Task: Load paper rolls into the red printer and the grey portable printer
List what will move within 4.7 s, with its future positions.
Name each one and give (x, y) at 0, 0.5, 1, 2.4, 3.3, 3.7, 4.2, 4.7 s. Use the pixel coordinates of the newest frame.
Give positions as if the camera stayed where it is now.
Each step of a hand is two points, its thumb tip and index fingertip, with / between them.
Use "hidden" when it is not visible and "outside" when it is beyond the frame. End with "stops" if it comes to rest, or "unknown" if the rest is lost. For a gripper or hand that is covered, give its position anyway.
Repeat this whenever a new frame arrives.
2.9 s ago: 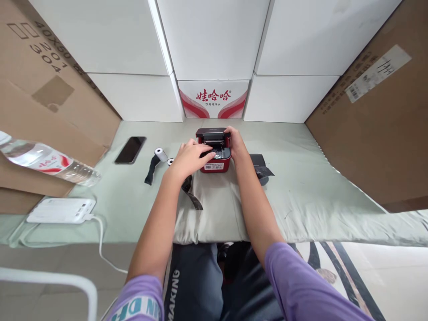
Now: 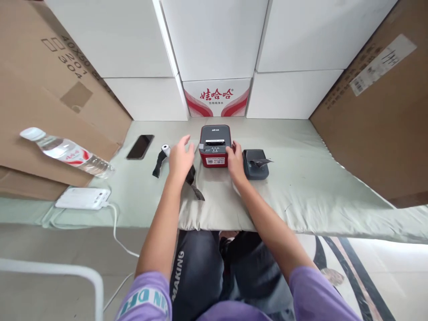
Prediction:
grey portable printer: (256, 164) (256, 164) (256, 164) (253, 162) (250, 166) stops
left hand: (192, 145)/(191, 137) (160, 163)/(154, 158) (159, 163)/(156, 153) (216, 157)/(217, 137) (237, 179)/(240, 162) (236, 181)/(237, 160) (231, 180)/(235, 163) (234, 181)/(235, 163)
right hand: (226, 144)/(230, 138) (225, 151)/(229, 139) (228, 149)/(231, 140) (263, 157)/(264, 151) (246, 173)/(254, 148) (240, 184)/(258, 145) (242, 179)/(264, 143) (243, 176)/(265, 144)

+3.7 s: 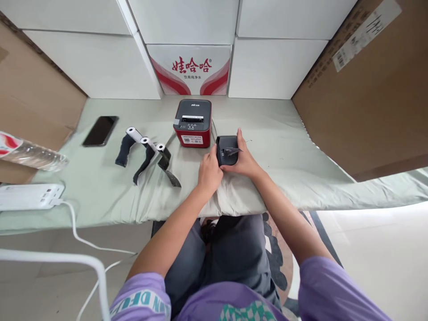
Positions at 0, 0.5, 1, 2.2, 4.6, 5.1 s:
paper roll with black tail: (148, 153) (148, 153) (148, 153) (148, 153) (126, 139) (246, 141)
left hand: (216, 166)/(217, 144) (211, 165)/(215, 147) (215, 166)/(215, 148) (213, 159)/(213, 147) (216, 153)/(216, 146) (214, 158)/(216, 147)
right hand: (220, 169)/(239, 127) (221, 164)/(245, 125) (222, 161)/(246, 125) (233, 132)/(231, 134) (130, 129)/(129, 119) (250, 118)/(251, 126)

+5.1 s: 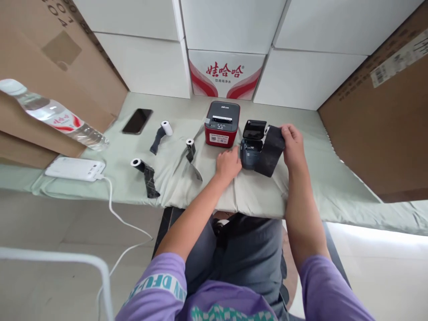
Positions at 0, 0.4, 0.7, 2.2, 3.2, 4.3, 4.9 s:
paper roll with black tail: (273, 145) (283, 130) (282, 132) (251, 140) (255, 137) (255, 145) (253, 148)
left hand: (235, 158)/(238, 149) (240, 158)/(243, 144) (241, 159)/(245, 145) (244, 148)/(238, 142) (237, 148)/(235, 142) (243, 158)/(249, 159) (243, 161)/(248, 161)
right hand: (281, 125)/(278, 132) (283, 128)/(288, 141) (275, 135)/(275, 133) (242, 160)/(245, 136) (259, 143)/(262, 129) (255, 149)/(247, 137) (256, 147)/(247, 139)

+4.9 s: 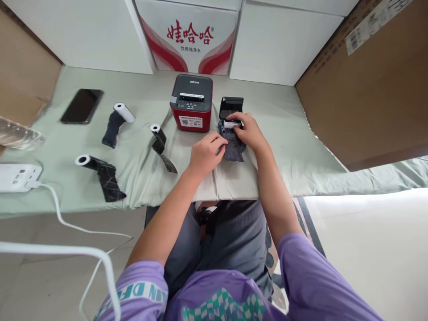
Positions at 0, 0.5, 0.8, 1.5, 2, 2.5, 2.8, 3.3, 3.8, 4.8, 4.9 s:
paper roll with black tail: (231, 129) (232, 134) (233, 133) (234, 147) hidden hidden hidden hidden hidden hidden hidden
left hand: (221, 145)/(227, 145) (223, 143)/(228, 143) (225, 143)/(231, 143) (217, 145)/(226, 130) (218, 137)/(220, 124) (229, 123)/(229, 120) (233, 122)/(231, 125) (231, 118)/(231, 127) (228, 124)/(225, 127) (229, 126)/(228, 114) (229, 127)/(228, 113)
right hand: (235, 129)/(225, 120) (240, 116)/(237, 112) (238, 108)/(240, 98) (243, 107)/(239, 108) (241, 129)/(234, 116) (242, 129)/(237, 109) (239, 124)/(237, 116) (238, 118)/(240, 127) (235, 125)/(237, 124) (241, 111)/(243, 110) (242, 110)/(243, 110)

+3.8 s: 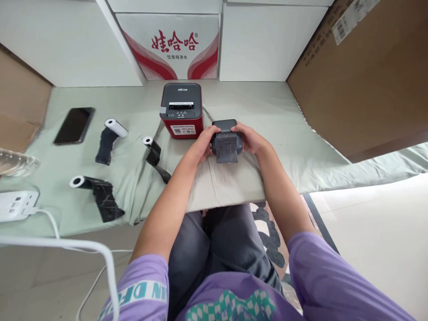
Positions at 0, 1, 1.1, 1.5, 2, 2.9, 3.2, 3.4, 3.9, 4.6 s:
grey portable printer: (226, 139) (228, 126) stops
left hand: (221, 128)/(219, 131) (222, 130)/(221, 117) (223, 131)/(220, 116) (225, 135)/(220, 117) (222, 138)/(220, 116) (169, 117)/(173, 114) (173, 116)/(170, 105) (173, 115)/(175, 110) (169, 118)/(171, 115) (166, 114)/(172, 111)
right hand: (228, 128)/(230, 127) (233, 114)/(235, 112) (234, 113)/(236, 111) unknown

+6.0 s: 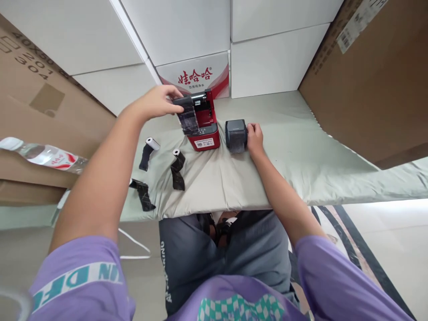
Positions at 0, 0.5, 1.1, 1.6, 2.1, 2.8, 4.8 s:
thin paper roll with black tail: (177, 166) (177, 166) (178, 166) (184, 132) (182, 113) (185, 104) hidden
black paper roll: (186, 111) (161, 138) (173, 144) (173, 144) (173, 144) (173, 144) hidden
left hand: (181, 110)/(183, 103) (170, 137)/(169, 130) (181, 154)/(177, 153) (174, 130)/(176, 124) (179, 122)/(175, 103) (195, 111)/(192, 105) (208, 115)/(204, 124)

